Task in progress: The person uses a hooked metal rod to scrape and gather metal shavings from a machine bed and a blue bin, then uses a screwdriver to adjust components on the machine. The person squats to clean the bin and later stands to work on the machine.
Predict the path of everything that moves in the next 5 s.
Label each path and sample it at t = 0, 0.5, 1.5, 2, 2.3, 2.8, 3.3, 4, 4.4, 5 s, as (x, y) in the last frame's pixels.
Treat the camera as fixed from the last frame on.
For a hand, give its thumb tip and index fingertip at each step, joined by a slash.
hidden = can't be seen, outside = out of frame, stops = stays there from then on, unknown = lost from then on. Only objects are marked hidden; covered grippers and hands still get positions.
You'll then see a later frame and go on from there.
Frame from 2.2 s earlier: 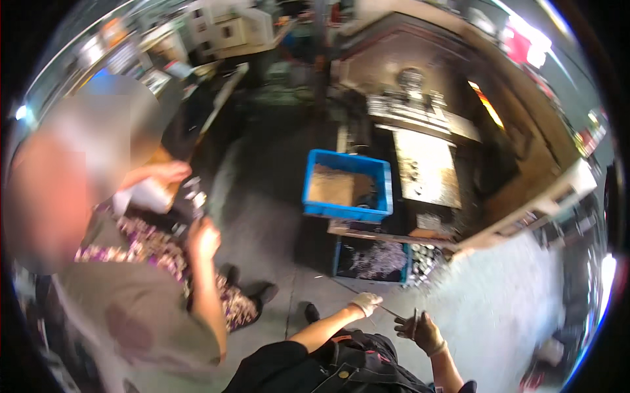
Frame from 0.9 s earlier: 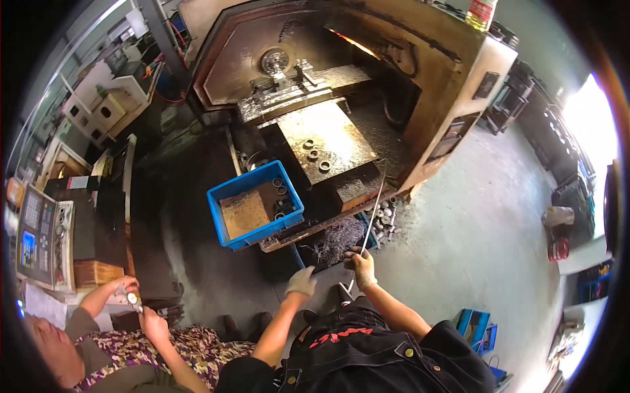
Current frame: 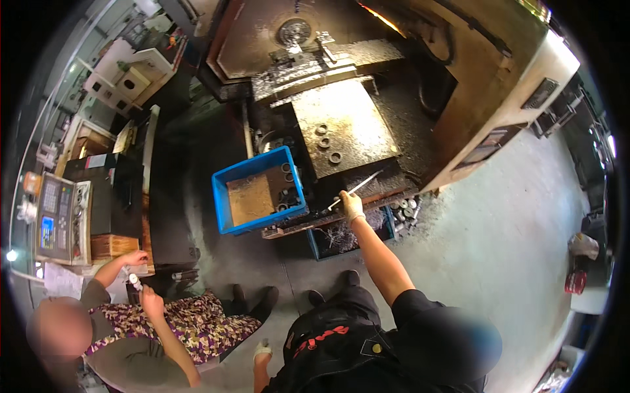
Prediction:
orange air gun with long nozzle: hidden hidden (203, 68) (203, 68) (203, 68) (203, 68) (203, 68) (203, 68) (203, 66) (167, 55)
left hand: (270, 344)/(267, 339) (288, 347)/(283, 343) (258, 263)/(257, 256) (200, 210)/(200, 203) (186, 182)/(190, 175) (205, 151)/(209, 151) (187, 165)/(190, 165) (210, 78)/(213, 82) (216, 77)/(217, 79) (189, 73)/(200, 68)
right hand: (342, 190)/(340, 194) (356, 184)/(349, 188) (309, 238)/(308, 238) (206, 234)/(209, 228) (186, 203)/(192, 200) (203, 170)/(206, 168) (209, 164)/(211, 164) (220, 114)/(222, 116) (233, 114)/(236, 115) (218, 130)/(223, 131)

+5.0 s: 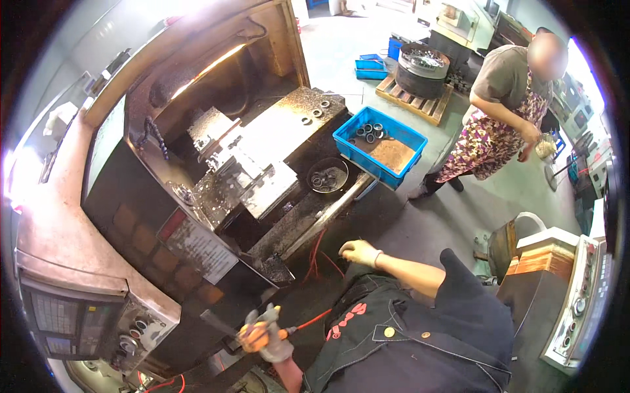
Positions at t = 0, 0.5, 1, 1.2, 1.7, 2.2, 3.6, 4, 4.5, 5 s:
orange air gun with long nozzle: (252, 337) (297, 259) (257, 236) (236, 229) (220, 209) (211, 195) (231, 209) (215, 206) (211, 203) (227, 206)
metal ring workpiece: hidden hidden (375, 147) (374, 145) (250, 173) hidden (206, 207) (215, 215) (217, 209) (205, 209)
left hand: (275, 327)/(258, 312) (299, 284)/(284, 279) (270, 266)/(251, 271) (253, 256)/(241, 265) (236, 240)/(226, 248) (231, 230)/(225, 238) (247, 247)/(239, 250) (225, 242)/(220, 248) (222, 238)/(218, 245) (244, 245)/(237, 250)
right hand: (344, 253)/(341, 252) (369, 150)/(373, 147) (371, 148)/(374, 145) (371, 150)/(374, 149) (254, 172)/(248, 180) (183, 202)/(191, 193) (200, 206)/(201, 213) (208, 217)/(208, 223) (211, 208)/(212, 216) (205, 206)/(203, 211)

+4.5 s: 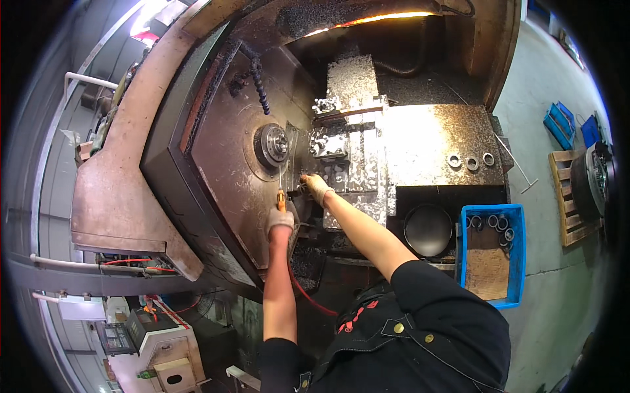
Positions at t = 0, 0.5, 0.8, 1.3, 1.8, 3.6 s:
orange air gun with long nozzle: (282, 200) (290, 230) (287, 202) (300, 227) (280, 328) (182, 286)
metal ring workpiece: (304, 178) (290, 174) (293, 166) (294, 151) (285, 148) (287, 140)
left hand: (287, 212)/(282, 212) (297, 239)/(291, 234) (291, 212)/(287, 211) (304, 231)/(297, 230) (292, 315)/(285, 307) (186, 288)/(174, 280)
right hand: (299, 174)/(296, 179) (292, 171)/(289, 173) (293, 165)/(292, 166) (288, 151)/(289, 152) (283, 148)/(285, 146) (288, 142)/(290, 138)

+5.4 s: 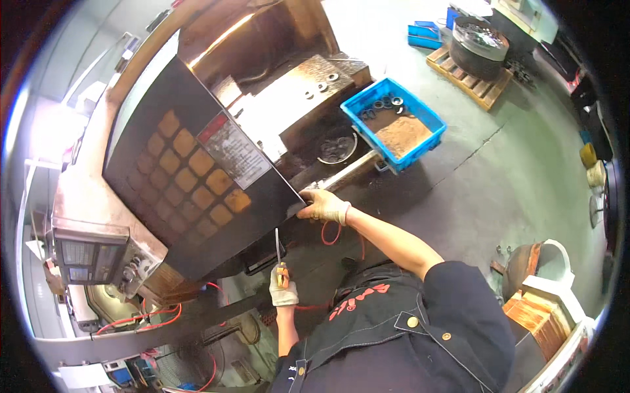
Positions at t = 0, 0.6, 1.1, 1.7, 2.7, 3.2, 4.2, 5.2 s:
orange air gun with long nozzle: (282, 276) (375, 242) (370, 272) (359, 322) (373, 352) (409, 330) outside (408, 392)
metal ring workpiece: hidden (445, 219) (449, 278) (393, 362) hidden hidden outside outside
dark sliding lathe door with amber grid window: (189, 175) (216, 158) (216, 158) (216, 158) hidden hidden hidden hidden
gray sliding lathe door with warning label: hidden (481, 392) (481, 392) (481, 392) (481, 392) outside hidden hidden
left hand: (289, 279)/(283, 264) (364, 247)/(374, 241) (359, 272)/(371, 271) (349, 320)/(362, 323) (369, 352)/(376, 358) (403, 333)/(411, 339) outside (403, 392)/(413, 392)
right hand: (301, 214)/(297, 199) (452, 207)/(448, 208) (447, 277)/(452, 274) (403, 368)/(398, 357) outside outside outside outside

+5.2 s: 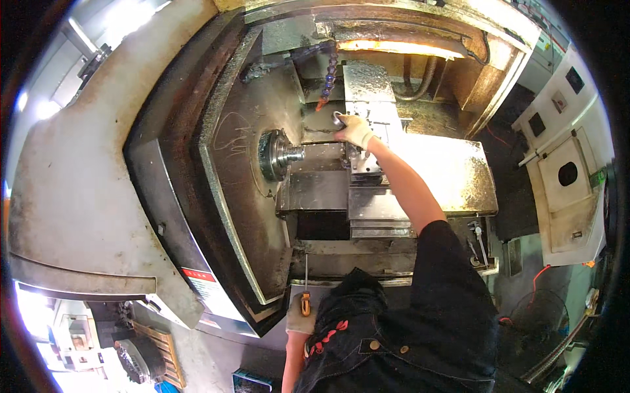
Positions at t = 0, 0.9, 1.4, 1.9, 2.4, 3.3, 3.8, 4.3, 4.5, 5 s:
orange air gun with long nozzle: (306, 304) (302, 311) (302, 308) (317, 310) (318, 308) (310, 309) (308, 316) (297, 294) (301, 270) (288, 211)
metal ring workpiece: (339, 120) (386, 136) (388, 136) (393, 134) (399, 132) (475, 200) (355, 233) (324, 154) (321, 136) (302, 154)
left hand: (311, 308)/(303, 295) (310, 313)/(300, 300) (310, 313)/(301, 300) (323, 315)/(314, 305) (323, 315)/(314, 303) (313, 316)/(309, 301) (313, 322)/(307, 308) (301, 298)/(294, 284) (304, 281)/(293, 268) (290, 223)/(281, 216)
right hand: (338, 135)/(339, 120) (382, 146)/(381, 136) (381, 144)/(383, 137) (355, 138)/(354, 130) (391, 144)/(393, 141) (460, 202)/(467, 202) (352, 237)/(359, 221) (312, 155)/(311, 155) (302, 143)/(306, 135) (294, 158)/(299, 153)

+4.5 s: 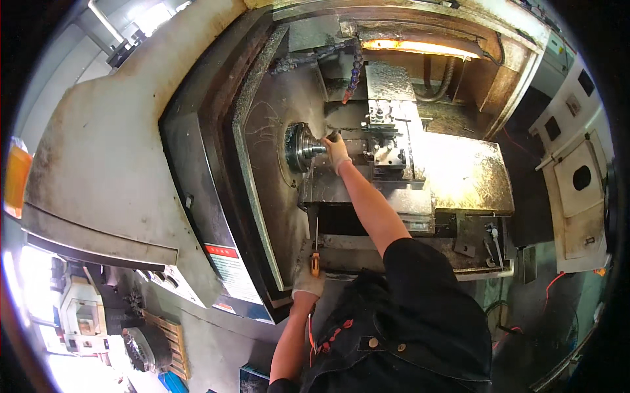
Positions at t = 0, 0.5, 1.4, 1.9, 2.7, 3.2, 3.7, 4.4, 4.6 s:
orange air gun with long nozzle: (315, 264) (302, 207) (283, 338) (240, 361) (186, 326) (181, 322) (193, 317) (280, 360) (319, 386)
metal ring workpiece: (333, 137) (315, 153) (316, 152) (320, 148) (313, 155) (314, 154) (313, 154) (313, 154) hidden
gray sliding lathe door with warning label: (199, 206) (199, 206) (199, 206) (199, 206) (199, 206) (199, 206) (199, 222) (241, 311) (270, 362)
left hand: (317, 275)/(307, 262) (304, 218)/(296, 212) (293, 325)/(285, 320) (243, 351)/(239, 342) (185, 315)/(180, 304) (183, 320)/(176, 303) (195, 319)/(183, 300) (282, 360)/(277, 355) (325, 387)/(318, 385)
right hand: (315, 144)/(318, 137) (307, 158)/(312, 154) (311, 161)/(313, 143) (311, 155)/(318, 146) (314, 151)/(317, 149) (311, 162)/(321, 148) (289, 318)/(278, 302) (315, 323)/(310, 303) (365, 322)/(362, 305)

